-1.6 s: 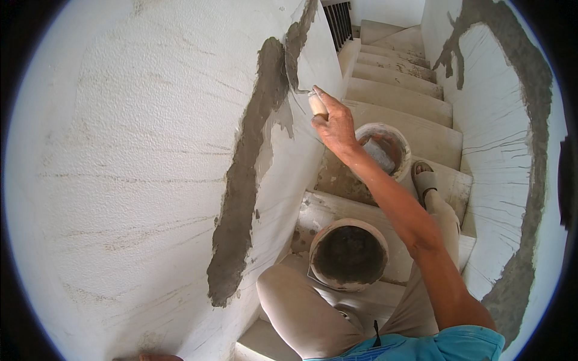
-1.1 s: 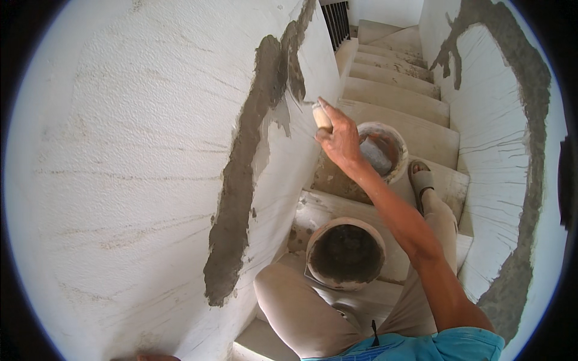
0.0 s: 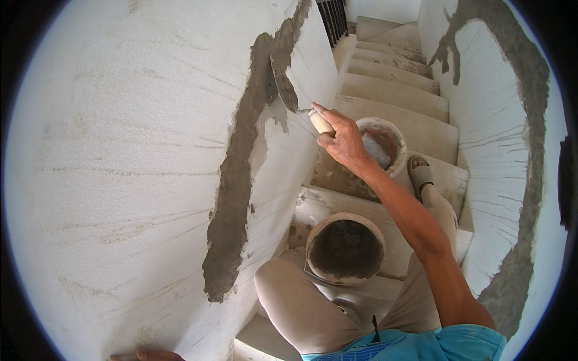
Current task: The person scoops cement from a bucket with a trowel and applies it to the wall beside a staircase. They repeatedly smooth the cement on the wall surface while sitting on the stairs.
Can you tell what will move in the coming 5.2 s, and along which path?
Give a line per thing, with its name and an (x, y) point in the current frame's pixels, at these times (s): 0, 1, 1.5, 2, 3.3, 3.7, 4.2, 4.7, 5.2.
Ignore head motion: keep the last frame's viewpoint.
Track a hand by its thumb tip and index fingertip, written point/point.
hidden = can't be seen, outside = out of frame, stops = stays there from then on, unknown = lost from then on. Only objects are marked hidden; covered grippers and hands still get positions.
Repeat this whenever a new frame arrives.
pointed steel trowel with wooden handle: (289, 98) (278, 95) (284, 114) (282, 139) (266, 124) (272, 129) (274, 138) (273, 151) (274, 166)
right hand: (325, 133)/(316, 104) (307, 137)/(302, 105) (309, 154)/(307, 125) (308, 177)/(305, 148) (294, 170)/(291, 136) (300, 173)/(297, 139) (301, 181)/(298, 148) (304, 192)/(297, 160) (306, 199)/(299, 171)

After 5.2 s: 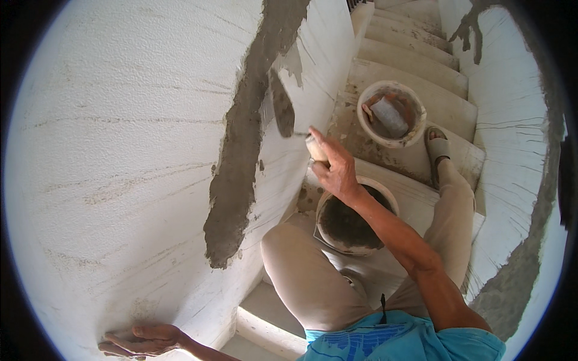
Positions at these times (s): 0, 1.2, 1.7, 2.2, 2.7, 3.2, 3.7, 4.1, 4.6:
pointed steel trowel with wooden handle: (285, 122) (295, 156) (366, 222) (366, 206) (359, 208) (362, 227) (352, 133) (310, 93) (295, 91)
right hand: (319, 159)/(313, 128) (343, 184)/(324, 155) (389, 236)/(386, 229) (379, 224)/(375, 216) (378, 235)/(372, 223) (393, 249)/(377, 237) (375, 183)/(363, 153) (334, 140)/(334, 103) (320, 136)/(321, 102)

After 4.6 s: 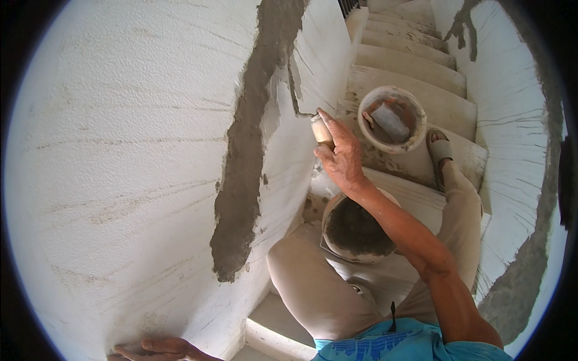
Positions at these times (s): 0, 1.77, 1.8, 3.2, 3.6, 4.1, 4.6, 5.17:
pointed steel trowel with wooden handle: (295, 103) (272, 125) (273, 128) (275, 91) (273, 85) (292, 100) (278, 86) (278, 84)
right hand: (322, 146)/(321, 112) (305, 168)/(301, 131) (306, 170)/(303, 134) (294, 138)/(297, 103) (297, 136)/(296, 98) (318, 141)/(317, 108) (317, 119)/(307, 91) (318, 117)/(306, 89)

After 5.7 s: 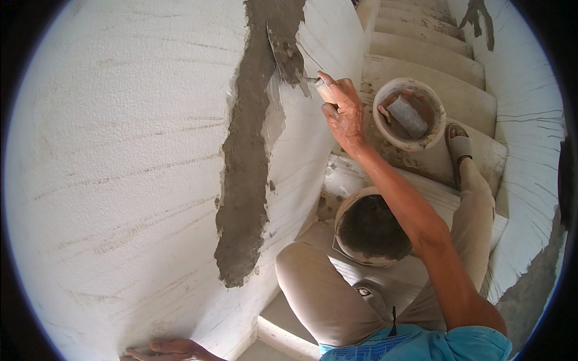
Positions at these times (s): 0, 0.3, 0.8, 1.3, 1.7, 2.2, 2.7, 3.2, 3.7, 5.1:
pointed steel trowel with wooden handle: (293, 71) (287, 112) (279, 109) (274, 75) (294, 102) (299, 90) (276, 60) (299, 67) (299, 68) (304, 89)
right hand: (332, 104)/(322, 74) (334, 131)/(320, 106) (327, 131)/(311, 106) (319, 106)/(307, 77) (338, 128)/(325, 103) (337, 124)/(325, 94) (313, 98)/(306, 67) (323, 106)/(320, 79) (323, 108)/(328, 80) (327, 133)/(328, 99)

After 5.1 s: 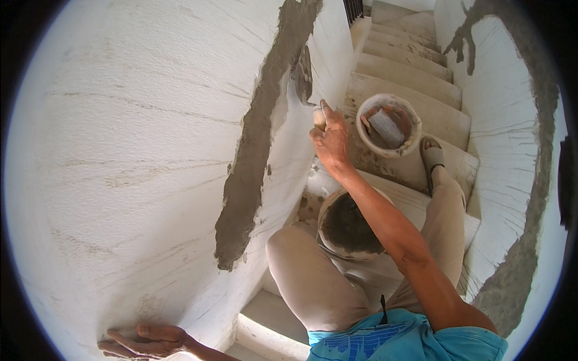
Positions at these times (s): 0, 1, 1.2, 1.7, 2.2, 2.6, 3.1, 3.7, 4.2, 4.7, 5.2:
pointed steel trowel with wooden handle: (304, 90) (289, 126) (291, 97) (290, 121) (286, 149) (271, 156) (275, 154) (342, 224) (380, 236) (364, 216) (360, 208)
right hand: (320, 130)/(324, 101) (318, 162)/(312, 133) (316, 137)/(309, 109) (317, 158)/(311, 130) (317, 180)/(309, 152) (305, 185)/(294, 159) (302, 184)/(299, 166) (372, 239)/(360, 219) (412, 254)/(405, 238) (378, 239)/(379, 234) (370, 233)/(370, 229)

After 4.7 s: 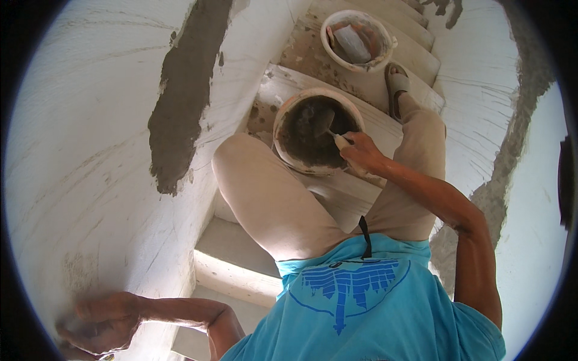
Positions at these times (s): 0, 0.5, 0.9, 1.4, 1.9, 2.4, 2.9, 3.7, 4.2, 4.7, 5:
pointed steel trowel with wooden handle: (325, 127) (321, 119) (318, 128) (319, 146) (339, 106) outside outside outside outside outside outside
left hand: (71, 307)/(55, 319) (67, 300)/(54, 315) (68, 294)/(53, 311) (67, 296)/(53, 315) (74, 308)/(60, 331) unknown
right hand: (342, 153)/(342, 148) (333, 146)/(332, 143) (338, 155)/(336, 142) (354, 167)/(345, 150) (376, 144)/(363, 122) (349, 26)/(344, 12) outside outside outside outside outside

